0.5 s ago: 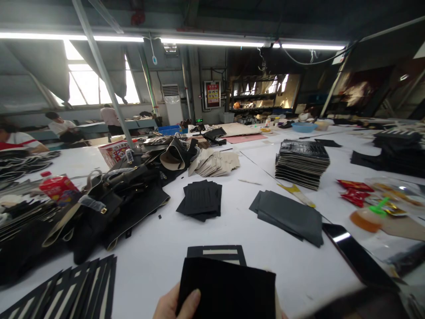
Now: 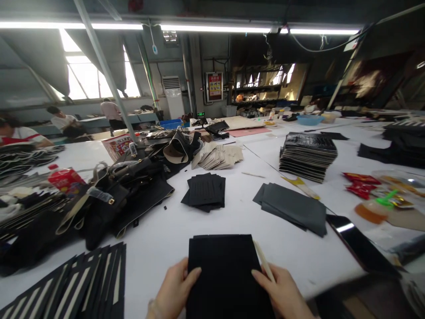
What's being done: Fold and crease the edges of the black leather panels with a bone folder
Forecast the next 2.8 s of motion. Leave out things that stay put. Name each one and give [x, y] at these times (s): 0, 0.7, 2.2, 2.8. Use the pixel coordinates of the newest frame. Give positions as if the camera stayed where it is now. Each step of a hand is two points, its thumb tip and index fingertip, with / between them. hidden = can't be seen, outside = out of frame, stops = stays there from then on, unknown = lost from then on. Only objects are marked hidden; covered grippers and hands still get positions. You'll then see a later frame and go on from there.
black leather panel: [224, 279] [225, 267] stops
white bone folder: [264, 263] [251, 248] stops
left hand: [205, 270]/[201, 274] [196, 254]/[191, 263] stops
right hand: [254, 274]/[263, 287] [246, 260]/[254, 271] [248, 262]/[257, 273] [248, 262]/[258, 274]

